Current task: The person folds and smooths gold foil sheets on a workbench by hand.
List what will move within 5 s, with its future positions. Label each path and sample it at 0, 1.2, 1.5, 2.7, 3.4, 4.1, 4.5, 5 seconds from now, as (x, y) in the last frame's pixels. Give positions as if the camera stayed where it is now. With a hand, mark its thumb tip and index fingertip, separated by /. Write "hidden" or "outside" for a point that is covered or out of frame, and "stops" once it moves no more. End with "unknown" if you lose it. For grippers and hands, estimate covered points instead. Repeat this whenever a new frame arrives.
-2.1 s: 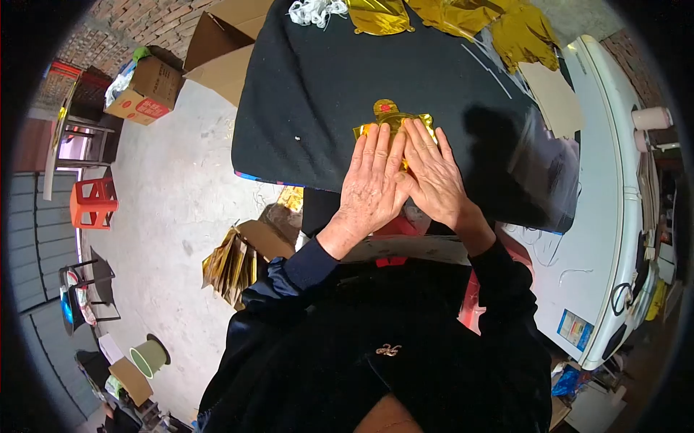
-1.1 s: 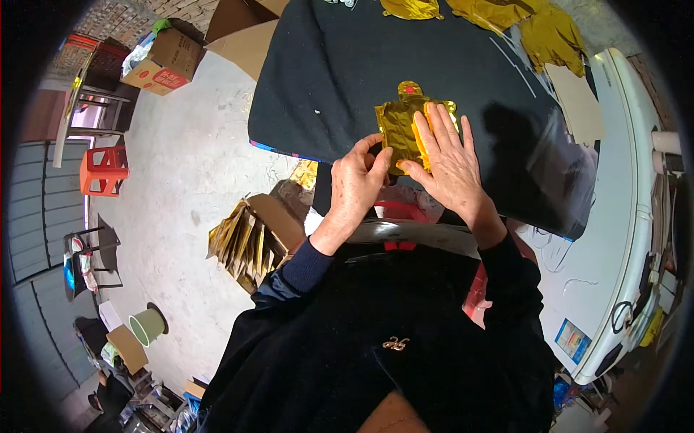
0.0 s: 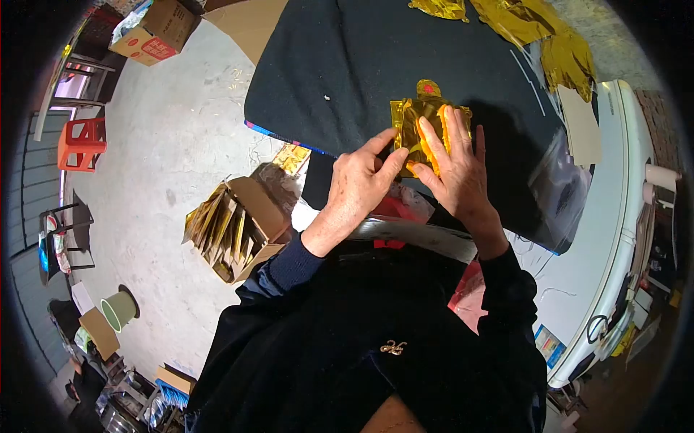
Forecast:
left hand: (402, 152)/(391, 134) (398, 128)/(388, 128) (396, 137)/(386, 126) (431, 169)/(429, 120) (450, 193)/(460, 140) (440, 170)/(441, 124) stops
right hand: (413, 167)/(424, 122) (410, 173)/(419, 127) (411, 173)/(418, 129) (447, 188)/(469, 142) (421, 191)/(439, 145) (425, 196)/(444, 145) (460, 146)/(470, 120) (451, 138)/(464, 116)

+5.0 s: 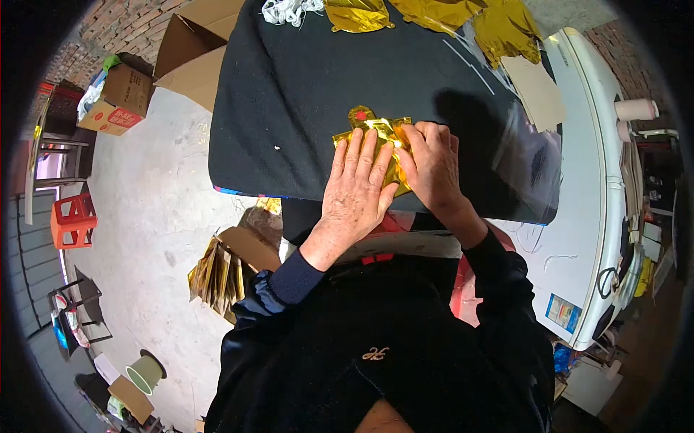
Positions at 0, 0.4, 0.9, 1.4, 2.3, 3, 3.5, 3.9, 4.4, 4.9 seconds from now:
left hand: (395, 186)/(388, 144) (395, 186)/(389, 143) (394, 185)/(391, 144) (394, 185)/(390, 145) (396, 187)/(395, 164) (396, 188)/(392, 161) (395, 185)/(394, 148) stops
right hand: (400, 151)/(406, 126) (398, 138)/(405, 138) (400, 139)/(407, 141) (391, 133)/(388, 121) (381, 143)/(384, 134) (388, 134)/(391, 131) (406, 124)/(406, 119) (412, 141)/(412, 129) (399, 135)/(401, 132) (397, 125)/(400, 126)

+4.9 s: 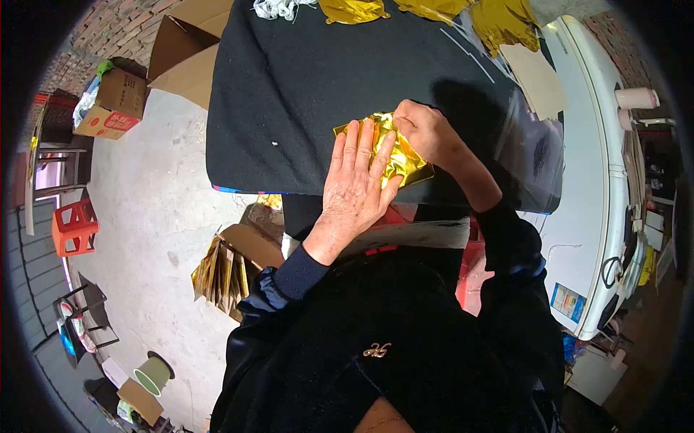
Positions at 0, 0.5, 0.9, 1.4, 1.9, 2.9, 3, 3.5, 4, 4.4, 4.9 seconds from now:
right hand: (397, 116)/(399, 117) (393, 131)/(395, 120) (418, 137)/(431, 121) (415, 149)/(426, 142) (415, 133)/(422, 116) (403, 138)/(413, 121) (404, 137)/(412, 121) (406, 131)/(411, 130) (407, 134)/(412, 132) (413, 127)/(420, 122) (369, 200)/(377, 146)

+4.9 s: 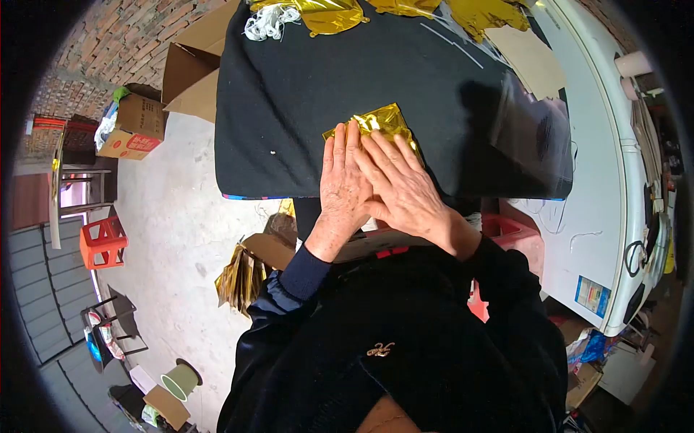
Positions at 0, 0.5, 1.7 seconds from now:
left hand: (384, 171)/(371, 131) (380, 169)/(364, 127) (368, 133)/(352, 126)
right hand: (361, 197)/(361, 144) (359, 192)/(367, 130) (355, 195)/(358, 141)

